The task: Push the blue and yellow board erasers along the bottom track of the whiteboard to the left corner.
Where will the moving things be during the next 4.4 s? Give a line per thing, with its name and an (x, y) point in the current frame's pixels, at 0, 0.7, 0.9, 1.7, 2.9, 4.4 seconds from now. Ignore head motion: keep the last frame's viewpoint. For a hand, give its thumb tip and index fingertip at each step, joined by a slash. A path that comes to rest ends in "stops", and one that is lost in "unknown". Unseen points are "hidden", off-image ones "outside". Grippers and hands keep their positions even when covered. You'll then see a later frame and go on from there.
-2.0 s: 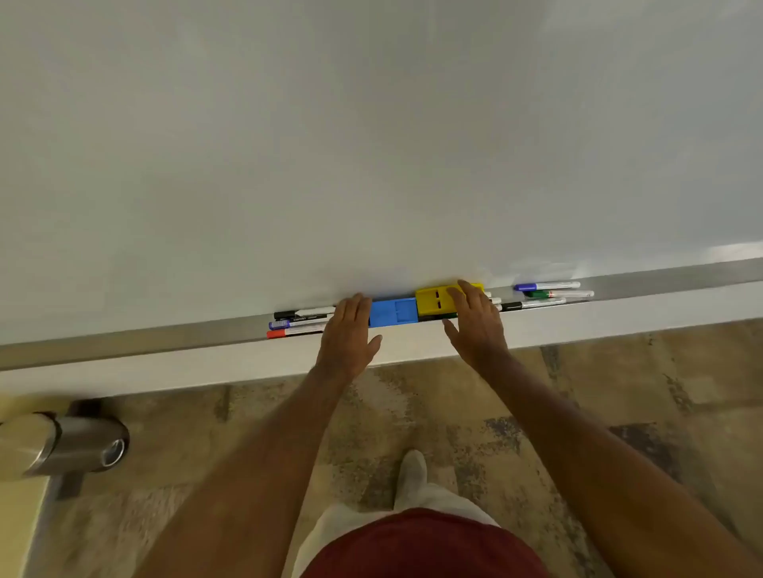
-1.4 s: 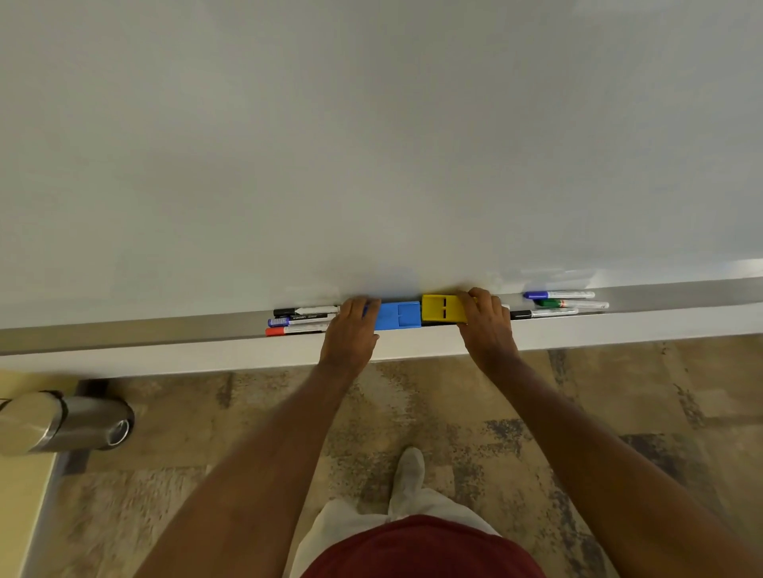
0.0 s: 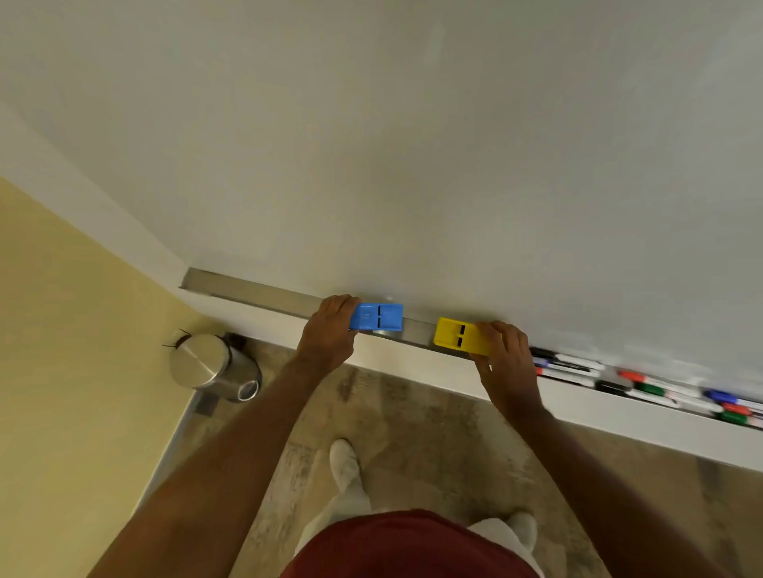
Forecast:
blue board eraser: (368, 317) (242, 289) (224, 284) (216, 283) (212, 280) (218, 283)
yellow board eraser: (469, 337) (335, 309) (310, 304) (275, 295) stops
left hand: (354, 336)/(354, 304) (221, 309)/(226, 280) (205, 304)/(211, 275) (193, 300)/(204, 272) (202, 301)/(205, 280) (494, 406)/(503, 376)
right hand: (475, 355)/(484, 329) (334, 327)/(345, 300) (308, 322)/(318, 295) (279, 311)/(279, 288) (277, 317)/(278, 299) (576, 444)/(595, 420)

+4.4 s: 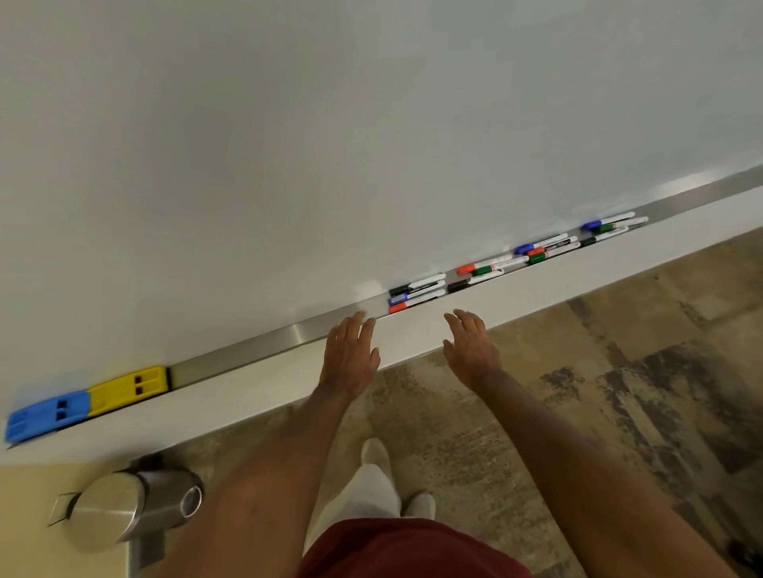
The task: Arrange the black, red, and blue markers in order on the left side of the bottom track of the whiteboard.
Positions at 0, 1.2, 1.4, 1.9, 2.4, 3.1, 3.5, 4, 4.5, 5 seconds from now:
black-capped marker: (417, 285) (417, 285) (417, 285) (417, 285) (417, 285) (417, 285) (417, 285) (419, 302) (348, 310) (216, 364)
black-capped marker: (475, 280) (475, 280) (475, 280) (472, 268) (468, 279) (481, 288) (462, 291) (421, 308) (354, 313) (222, 368)
blue-capped marker: (416, 293) (416, 293) (416, 293) (421, 289) (453, 307) (446, 268) (423, 300) (385, 335) (300, 363) (216, 414)
red-capped marker: (416, 301) (416, 301) (416, 301) (423, 292) (449, 306) (444, 277) (425, 311) (383, 345) (299, 372) (217, 425)
left hand: (374, 354)/(369, 326) (421, 308)/(422, 294) (419, 316)/(424, 300) (431, 289)/(427, 284) (466, 284)/(468, 287) (456, 268)/(456, 264) (427, 292)/(429, 286) (383, 326)/(378, 316) (291, 360)/(288, 349) (202, 413)/(200, 404)
right hand: (446, 342)/(449, 316) (485, 293)/(475, 281) (482, 288)/(474, 279) (477, 269)/(470, 264) (478, 279)/(456, 266) (466, 286)/(465, 296) (454, 289)/(455, 292) (430, 310)/(414, 297) (349, 318)/(332, 311) (228, 374)/(211, 364)

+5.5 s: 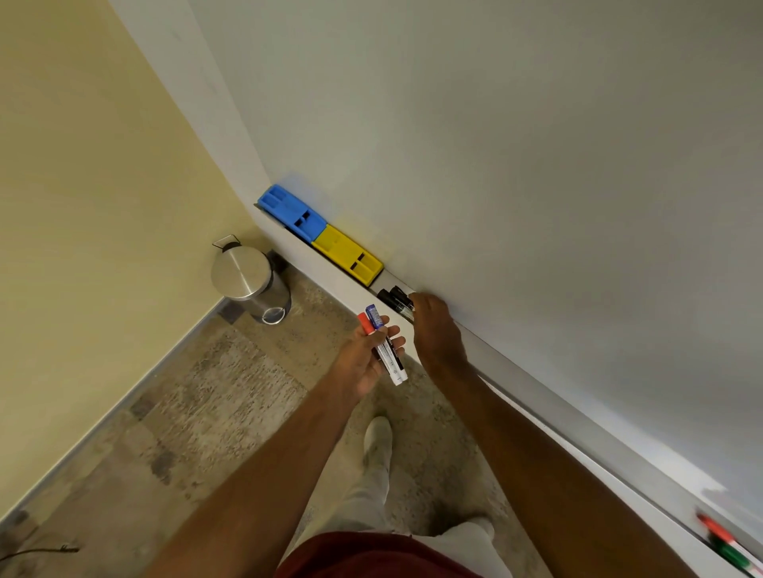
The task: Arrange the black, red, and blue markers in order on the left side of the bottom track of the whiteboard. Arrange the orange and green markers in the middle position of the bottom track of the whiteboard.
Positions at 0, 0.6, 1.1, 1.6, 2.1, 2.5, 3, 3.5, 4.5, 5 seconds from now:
blue-capped marker: (386, 341) (411, 316) (427, 319) (465, 344) (465, 355) stops
red-capped marker: (379, 349) (399, 322) (416, 327) (409, 322) (423, 332) (487, 360) (526, 396) (526, 402) (519, 399) (519, 399)
left hand: (386, 337)/(389, 326) (412, 316)/(416, 303) (429, 318)/(433, 307) (411, 312)/(414, 310) (426, 323)/(428, 323) (475, 353)/(472, 349) (432, 364)/(448, 343) (431, 366)/(446, 345) outside outside/(758, 566)
right hand: (411, 327)/(414, 300) (409, 328)/(412, 312) (425, 336)/(422, 323) (478, 358)/(474, 347) (481, 370)/(481, 348) (506, 379)/(499, 360) (546, 421)/(539, 401) (549, 430)/(539, 405) outside outside

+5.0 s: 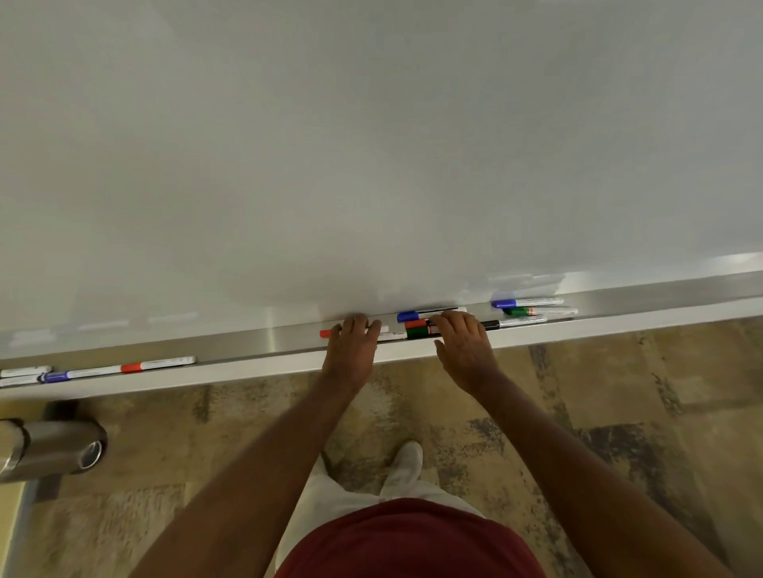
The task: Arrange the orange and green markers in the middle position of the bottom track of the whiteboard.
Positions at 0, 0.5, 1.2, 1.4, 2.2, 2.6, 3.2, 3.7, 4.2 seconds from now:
orange-capped marker: (354, 331) (346, 341) (335, 344) (306, 361) (124, 377) (120, 354) (154, 360) (159, 355) (159, 355)
green-capped marker: (377, 337) (371, 339) (332, 322) (296, 343) (124, 379) (105, 383) (95, 373) (104, 371) (113, 375)
orange-capped marker: (436, 322) (442, 325) (379, 309) (342, 310) (144, 357) (138, 342) (159, 351) stops
green-capped marker: (438, 330) (432, 333) (389, 310) (352, 314) (158, 359) (153, 347) (182, 353) (175, 360) (207, 344)
left hand: (364, 358)/(371, 332) (362, 346)/(370, 331) (335, 330)/(340, 323) (299, 340)/(308, 334) (119, 366)/(129, 372) (96, 366)/(118, 371) (88, 375)/(99, 371) (96, 376)/(103, 366) (105, 377)/(115, 364)
right hand: (438, 346)/(437, 322) (436, 342)/(423, 329) (382, 316)/(372, 305) (339, 324)/(330, 311) (136, 369)/(119, 354) (132, 355)/(124, 338) (180, 367)/(163, 345) (166, 373)/(152, 352) (199, 357)/(192, 346)

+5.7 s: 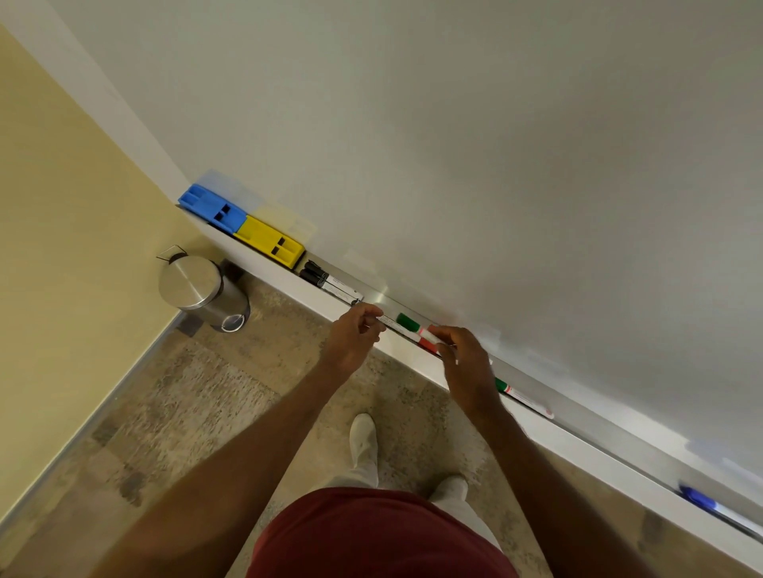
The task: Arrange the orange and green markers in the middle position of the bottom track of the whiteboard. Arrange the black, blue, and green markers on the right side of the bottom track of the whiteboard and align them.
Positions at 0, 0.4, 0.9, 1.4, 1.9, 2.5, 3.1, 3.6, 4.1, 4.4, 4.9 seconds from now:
green-capped marker: (428, 335) (530, 389) (519, 389) stops
blue-capped marker: (722, 511) (722, 511) (722, 511) (722, 511) (722, 511) (721, 512) (738, 519) outside outside outside (762, 530)
left hand: (380, 325)/(379, 317) (450, 384)/(462, 360) (454, 388)/(467, 358) (579, 461)/(590, 438) (749, 545)/(756, 522) (733, 533)/(737, 526) (752, 531)/(750, 522) outside outside outside outside/(747, 514)
right hand: (438, 344)/(433, 332) (548, 403)/(538, 388) (539, 410)/(527, 387) (667, 493)/(653, 473) outside outside outside outside outside outside outside

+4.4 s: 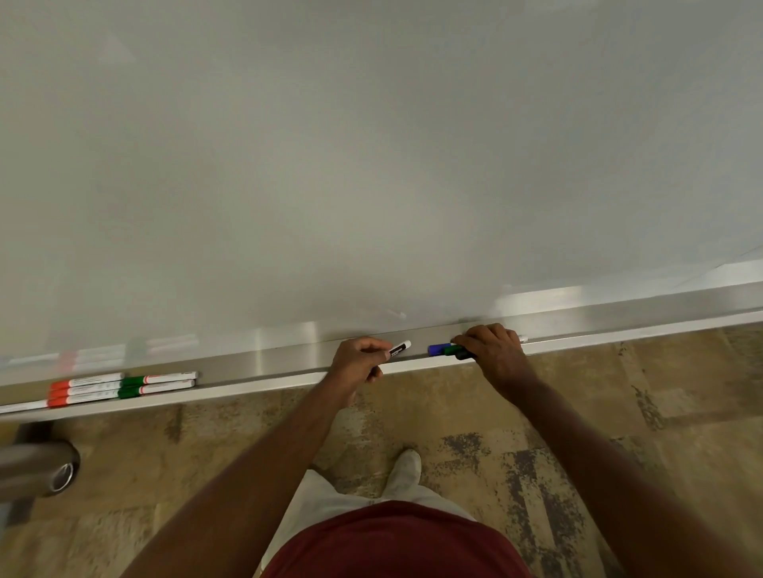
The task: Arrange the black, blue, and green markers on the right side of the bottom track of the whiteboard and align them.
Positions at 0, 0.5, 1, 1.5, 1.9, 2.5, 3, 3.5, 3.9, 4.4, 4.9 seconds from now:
blue-capped marker: (386, 354) (349, 359) (174, 395) outside outside outside outside outside outside outside outside
blue-capped marker: (459, 347) (402, 345) (190, 377) outside outside outside outside outside outside outside outside
green-capped marker: (476, 346) (418, 345) (227, 371) (39, 391) outside (26, 394) outside (9, 387) (34, 391) outside outside
black-capped marker: (482, 352) (427, 352) (237, 371) (46, 391) (9, 386) (23, 400) outside (1, 396) (25, 401) outside outside
left hand: (387, 357)/(391, 349) (337, 358)/(329, 356) (154, 380)/(139, 384) outside outside outside outside outside outside outside outside
right hand: (473, 361)/(460, 340) (405, 354)/(398, 344) (202, 383)/(209, 379) outside/(9, 405) outside (19, 416)/(2, 400) outside outside (25, 409)/(8, 398) outside outside

